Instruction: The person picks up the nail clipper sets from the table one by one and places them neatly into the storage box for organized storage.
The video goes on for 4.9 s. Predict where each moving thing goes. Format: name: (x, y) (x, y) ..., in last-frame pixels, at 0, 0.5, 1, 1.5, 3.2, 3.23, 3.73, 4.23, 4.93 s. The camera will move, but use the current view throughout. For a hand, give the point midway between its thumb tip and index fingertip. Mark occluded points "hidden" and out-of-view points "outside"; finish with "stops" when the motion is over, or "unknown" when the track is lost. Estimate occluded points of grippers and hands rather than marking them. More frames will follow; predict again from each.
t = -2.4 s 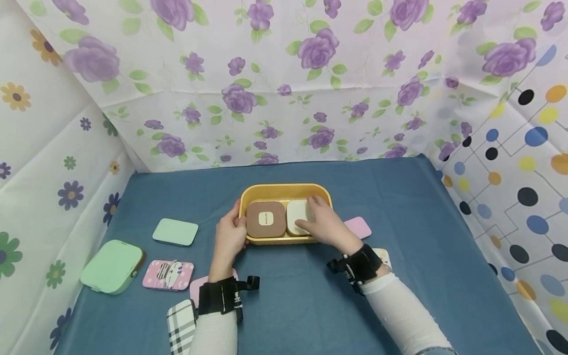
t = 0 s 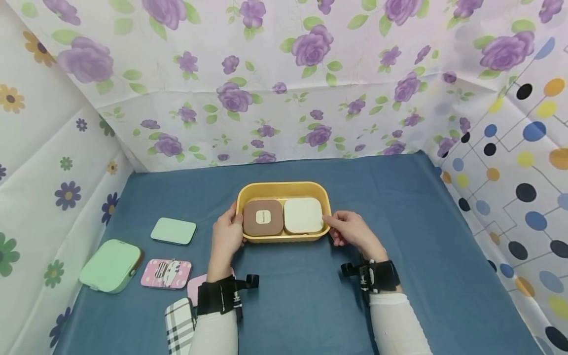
mint green square zip case: (110, 265) (110, 265) (110, 265) (110, 265) (128, 262) (128, 262) (127, 264) (135, 253) (146, 235)
left hand: (236, 205) (224, 203) (172, 200) (131, 225) (119, 252) (118, 252) (107, 255) unknown

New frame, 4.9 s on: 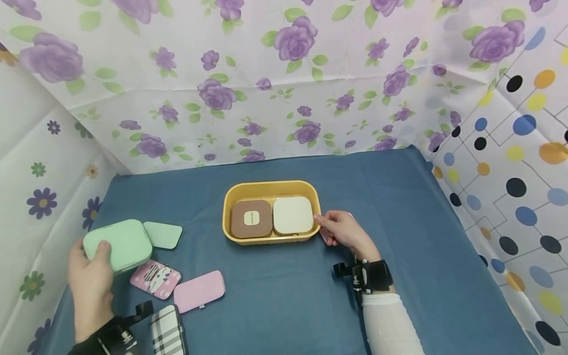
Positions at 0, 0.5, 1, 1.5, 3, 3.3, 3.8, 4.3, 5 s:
mint green square zip case: (118, 246) (122, 238) (132, 231) (158, 219) (228, 204) (244, 202) (270, 203) (277, 204) (288, 209)
left hand: (93, 237) (99, 230) (111, 225) (137, 212) (212, 195) (228, 192) (254, 193) (259, 194) (270, 193)

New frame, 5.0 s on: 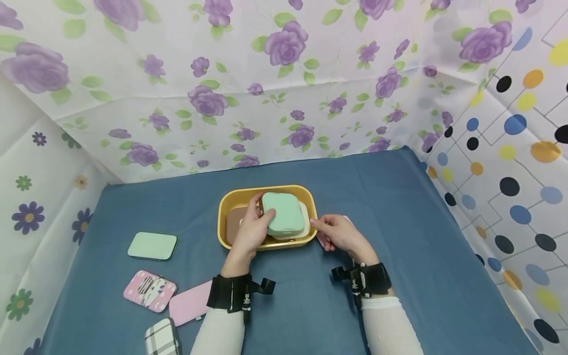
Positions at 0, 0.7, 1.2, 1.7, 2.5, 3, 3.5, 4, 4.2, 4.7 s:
left hand: (265, 199) (270, 203) (275, 203) (273, 205) (276, 207) (275, 205) (270, 201) (258, 194) (249, 195) (229, 202)

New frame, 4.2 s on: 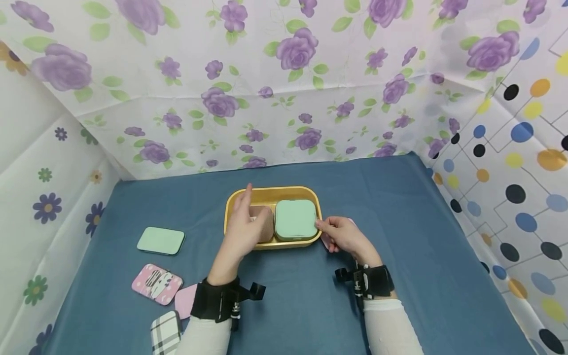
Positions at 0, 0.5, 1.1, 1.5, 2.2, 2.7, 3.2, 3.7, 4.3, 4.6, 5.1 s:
plain pink nail clipper case: (186, 301) (186, 301) (186, 301) (186, 301) (186, 301) (204, 291) (203, 288) (205, 288) (208, 279) (210, 275) (213, 273)
left hand: (257, 194) (237, 200) (224, 223) (222, 254) (215, 287) (213, 294) (212, 295) (214, 288) (218, 280) (217, 277) (222, 272)

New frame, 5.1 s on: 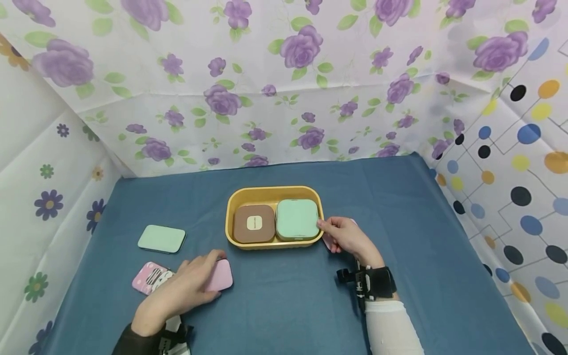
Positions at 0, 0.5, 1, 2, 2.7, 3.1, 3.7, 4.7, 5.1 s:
plain pink nail clipper case: (217, 276) (224, 263) (235, 242) (258, 219) (261, 213) (263, 210) (265, 205) stops
left hand: (223, 272) (227, 260) (236, 238) (259, 216) (261, 211) (263, 208) (264, 202) stops

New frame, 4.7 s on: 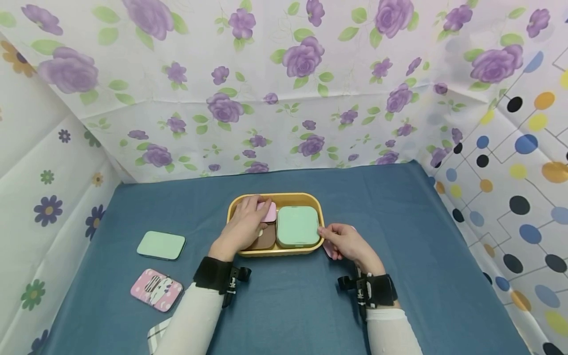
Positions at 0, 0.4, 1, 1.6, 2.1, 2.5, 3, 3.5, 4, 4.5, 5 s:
left hand: (267, 210) (267, 211) (267, 211) (268, 210) (268, 210) (268, 209) (265, 208) (252, 207) (240, 207) (225, 208) (203, 214)

